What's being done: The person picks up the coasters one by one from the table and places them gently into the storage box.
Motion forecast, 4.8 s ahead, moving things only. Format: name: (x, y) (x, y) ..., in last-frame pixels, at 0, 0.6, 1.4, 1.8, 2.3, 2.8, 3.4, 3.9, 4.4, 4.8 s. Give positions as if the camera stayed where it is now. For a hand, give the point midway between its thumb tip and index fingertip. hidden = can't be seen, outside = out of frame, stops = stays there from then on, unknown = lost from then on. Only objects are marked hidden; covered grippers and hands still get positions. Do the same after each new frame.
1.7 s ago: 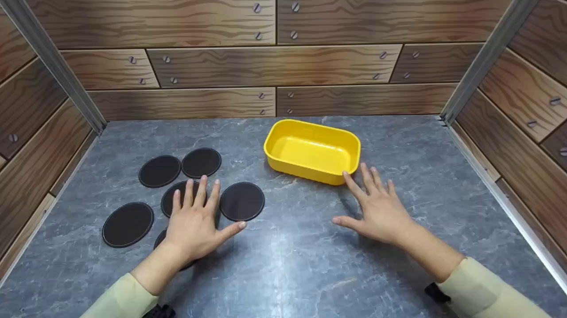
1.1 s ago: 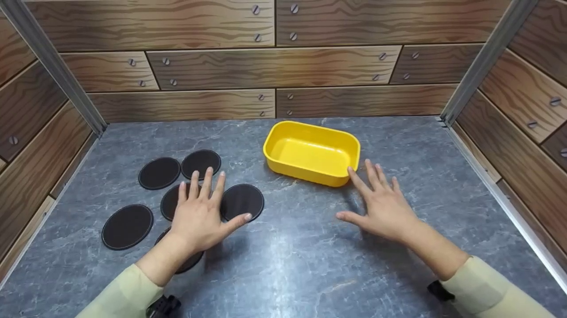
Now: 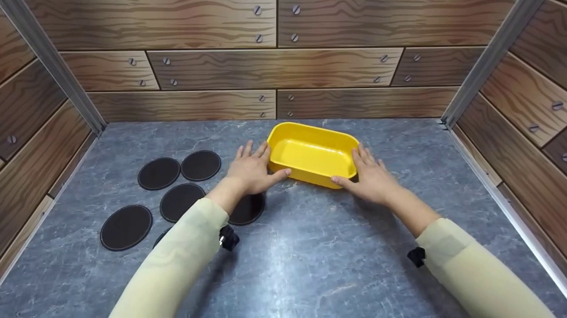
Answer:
yellow plastic storage box: (313, 155) (312, 163) (313, 185) (313, 196) (314, 204) (314, 209) stops
left hand: (288, 161) (288, 176) (286, 210) (286, 225) (286, 238) (285, 244) (276, 230) (187, 176) (136, 191) (138, 206)
right hand: (350, 166) (352, 170) (356, 190) (359, 200) (360, 208) stops

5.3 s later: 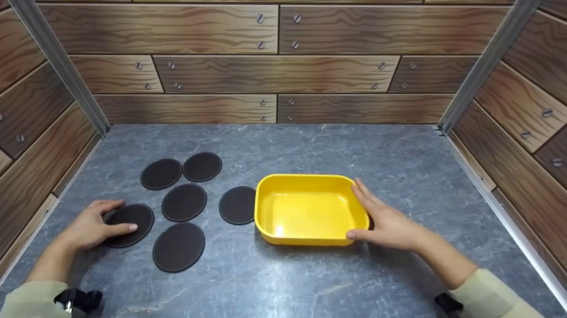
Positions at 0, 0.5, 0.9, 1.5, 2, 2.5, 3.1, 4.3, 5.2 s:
round black coaster: (128, 225) (129, 225) (129, 226) (128, 224) (126, 221) (133, 205) (202, 182) (301, 202) (307, 210)
left hand: (144, 216) (147, 219) (146, 220) (144, 217) (144, 204) (145, 192) (205, 176) (306, 197) (310, 205)

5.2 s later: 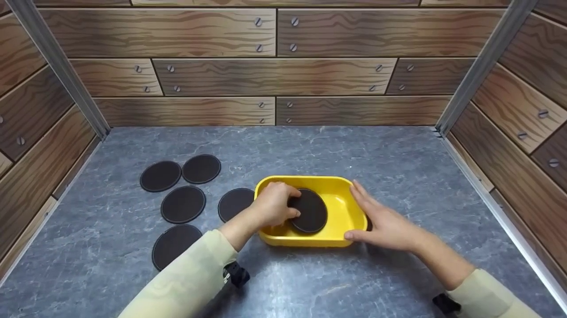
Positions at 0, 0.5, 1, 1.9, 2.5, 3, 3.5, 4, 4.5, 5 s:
left hand: (309, 207) (287, 189) (223, 169) (165, 158) (168, 168) (171, 171) (173, 175) (172, 175) stops

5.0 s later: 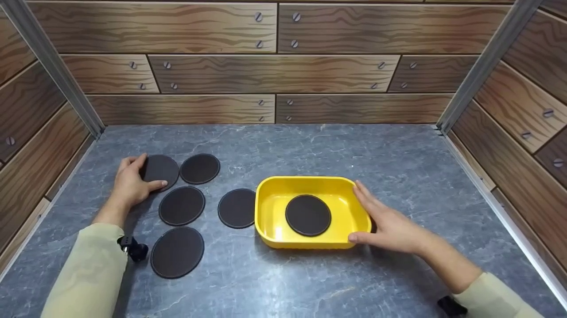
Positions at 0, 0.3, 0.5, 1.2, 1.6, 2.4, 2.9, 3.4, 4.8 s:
round black coaster: (159, 173) (157, 174) (153, 176) (144, 170) (159, 161) (217, 162) (251, 170) (274, 180) (306, 208)
left hand: (168, 171) (165, 172) (162, 172) (153, 167) (166, 158) (221, 158) (256, 166) (280, 175) (313, 203)

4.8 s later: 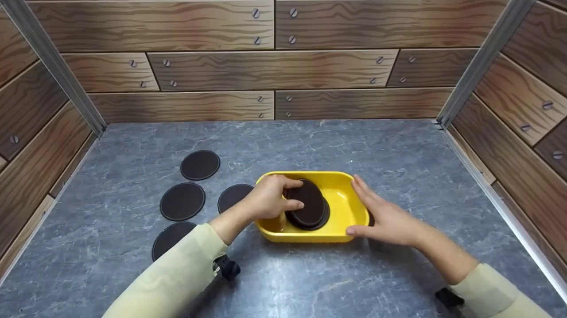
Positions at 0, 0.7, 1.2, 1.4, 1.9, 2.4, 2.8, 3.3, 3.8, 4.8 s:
left hand: (311, 197) (309, 203) (267, 166) (238, 158) (197, 166) (187, 183) (188, 190) (191, 196) stops

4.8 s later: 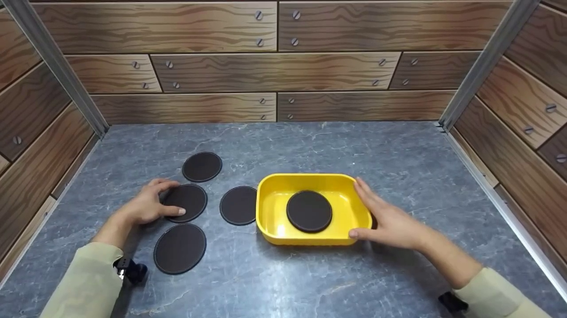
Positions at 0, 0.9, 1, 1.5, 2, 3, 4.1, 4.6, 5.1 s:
round black coaster: (184, 202) (183, 202) (182, 202) (182, 202) (179, 202) (196, 181) (264, 174) (289, 186) (306, 194)
left hand: (196, 200) (194, 199) (194, 198) (192, 195) (190, 196) (201, 176) (266, 172) (293, 181) (311, 190)

